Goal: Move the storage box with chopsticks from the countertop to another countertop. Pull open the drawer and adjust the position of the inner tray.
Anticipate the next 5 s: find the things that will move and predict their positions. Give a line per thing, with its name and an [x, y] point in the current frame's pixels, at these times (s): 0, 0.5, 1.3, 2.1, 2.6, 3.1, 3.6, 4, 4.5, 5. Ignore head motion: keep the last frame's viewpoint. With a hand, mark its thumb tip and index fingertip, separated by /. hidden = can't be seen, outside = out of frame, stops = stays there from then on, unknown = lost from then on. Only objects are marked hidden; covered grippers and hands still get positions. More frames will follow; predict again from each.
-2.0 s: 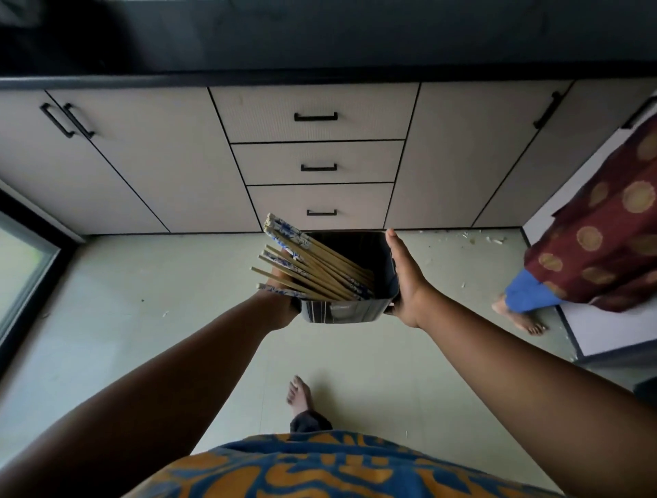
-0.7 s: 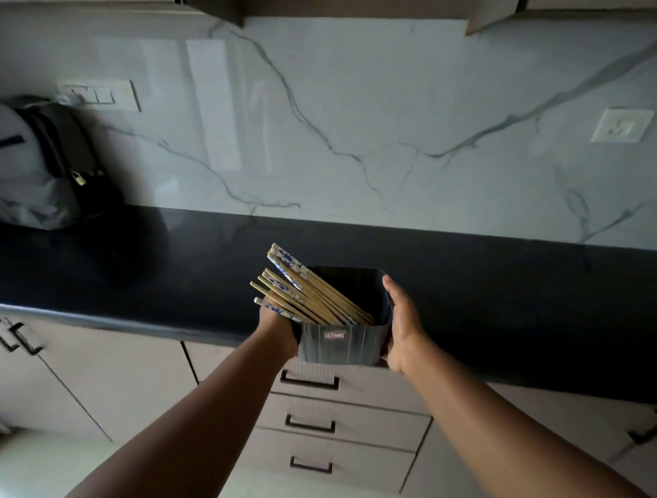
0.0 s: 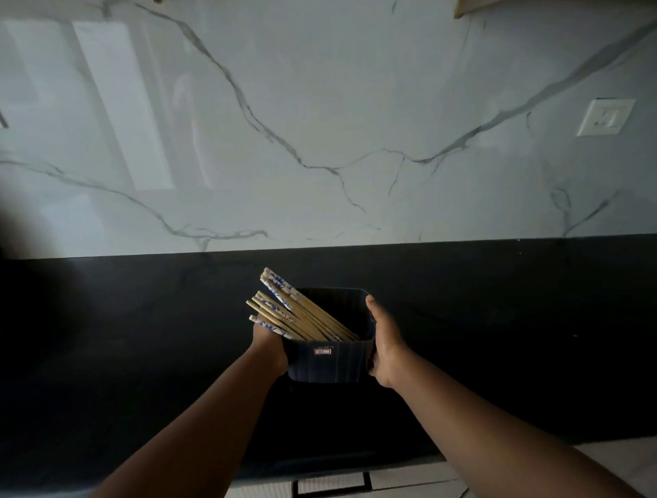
beige drawer with black handle: [332, 484] [332, 484] [332, 484] [332, 484] [331, 491] outside outside stops
left hand: [273, 311]/[298, 316] [274, 326]/[300, 325] [292, 440]/[284, 412] outside/[330, 483] outside/[328, 485] outside outside outside outside outside
right hand: [362, 293]/[357, 316] [366, 293]/[357, 315] [369, 421]/[373, 398] outside/[343, 477] outside/[344, 484] outside outside outside outside/[432, 497] outside

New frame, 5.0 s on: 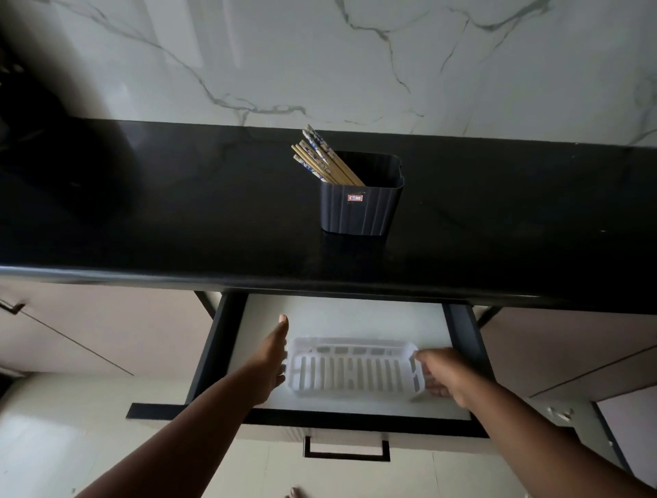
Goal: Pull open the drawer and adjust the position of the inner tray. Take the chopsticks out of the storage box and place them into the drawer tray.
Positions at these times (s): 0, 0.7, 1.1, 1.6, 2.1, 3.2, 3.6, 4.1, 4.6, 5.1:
dark ribbed storage box: [360, 196] [360, 196] [360, 196] [360, 196] [363, 201] [354, 209] [354, 215] stops
white slotted plastic tray: [355, 370] [342, 366] [348, 369] [350, 351] stops
pair of blue-patterned wooden chopsticks: hidden hidden hidden hidden hidden hidden [320, 175] [356, 40] [381, 56] [359, 70]
bunch of wooden chopsticks: [326, 162] [326, 162] [326, 162] [326, 162] [326, 162] [310, 168] [327, 180] stops
left hand: [286, 318]/[286, 341] [286, 314]/[286, 330] [315, 337]/[304, 346] [321, 181]/[312, 183] [339, 209]/[342, 196] [304, 229]/[311, 203] [308, 228]/[306, 183] [375, 51]/[378, 30] [358, 97]/[366, 96] [356, 69]/[368, 68]
right hand: [416, 355]/[415, 365] [407, 357]/[405, 365] [406, 358]/[409, 366] [408, 179]/[403, 179] [380, 203]/[380, 185] [295, 196]/[304, 185] [306, 182]/[316, 188] outside/[368, 3] outside [380, 154]/[362, 154]

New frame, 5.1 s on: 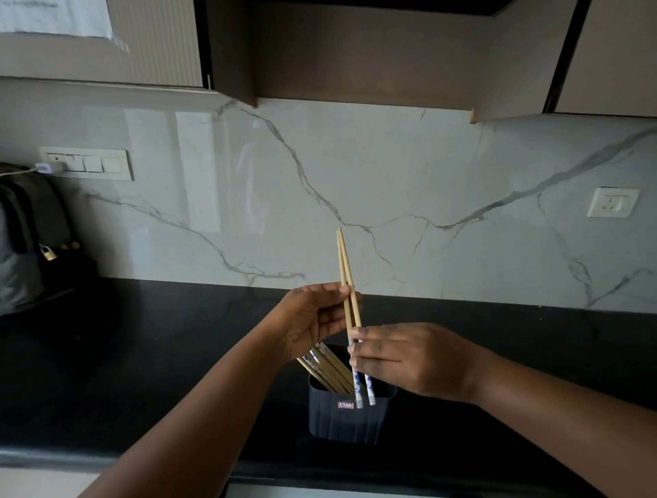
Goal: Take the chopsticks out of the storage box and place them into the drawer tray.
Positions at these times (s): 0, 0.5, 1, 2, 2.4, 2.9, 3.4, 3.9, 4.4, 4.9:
pair of blue-patterned wooden chopsticks: [352, 318] [350, 320] [351, 316] outside outside outside outside stops
pair of blue-patterned wooden chopsticks: hidden hidden hidden hidden hidden hidden hidden hidden [318, 364] [356, 330]
left hand: [349, 293]/[357, 291] [348, 299]/[354, 292] [349, 296]/[352, 293] [286, 395]/[275, 351] [287, 435]/[269, 392] [289, 434]/[267, 396] [288, 432]/[267, 395] [287, 434]/[266, 397] [287, 431]/[266, 394] [276, 370]/[264, 344]
right hand: [370, 360]/[355, 357] [376, 350]/[348, 348] [345, 353]/[351, 344] outside outside outside outside [330, 343]/[340, 343] [302, 360]/[314, 355] [348, 299]/[355, 312]

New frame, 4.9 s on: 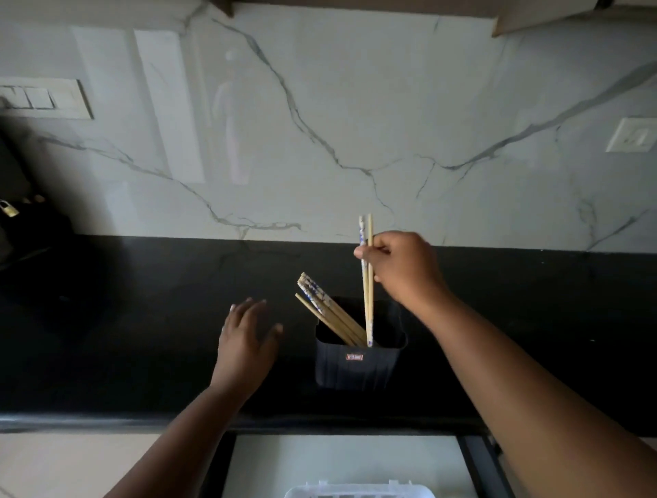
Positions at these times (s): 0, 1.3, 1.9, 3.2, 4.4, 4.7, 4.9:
pair of blue-patterned wooden chopsticks: [368, 280] [369, 248] [378, 251] [372, 336] outside outside outside
left hand: [279, 325]/[264, 299] [348, 234]/[370, 236] [390, 249]/[365, 270] [366, 347]/[372, 324] [286, 384]/[263, 354] stops
right hand: [357, 246]/[365, 261] [401, 183]/[397, 180] [387, 201]/[383, 193] [358, 311]/[358, 311] outside outside outside

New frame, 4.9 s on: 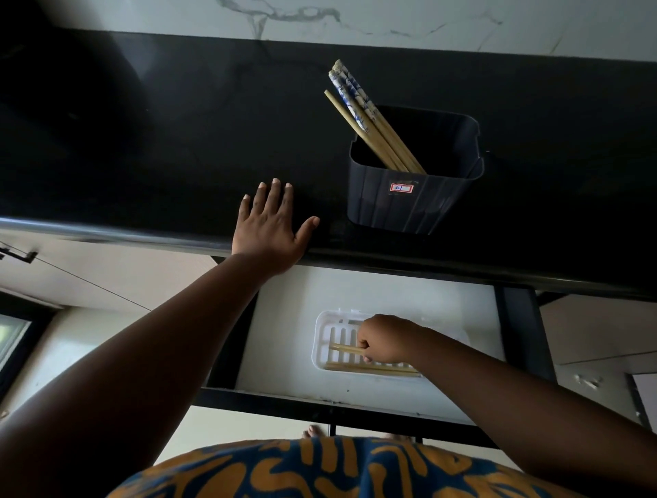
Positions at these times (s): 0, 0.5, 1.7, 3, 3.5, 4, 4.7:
pair of blue-patterned wooden chopsticks: hidden hidden hidden [376, 135] [414, 42] outside outside
left hand: [312, 216]/[285, 182] [312, 216]/[285, 182] [311, 217]/[285, 183] [312, 215]/[282, 179] [313, 200]/[286, 159] outside unknown
right hand: [374, 351]/[380, 356] [368, 354]/[360, 348] [422, 352]/[409, 359] [375, 147]/[382, 137] [403, 27]/[426, 41] outside outside

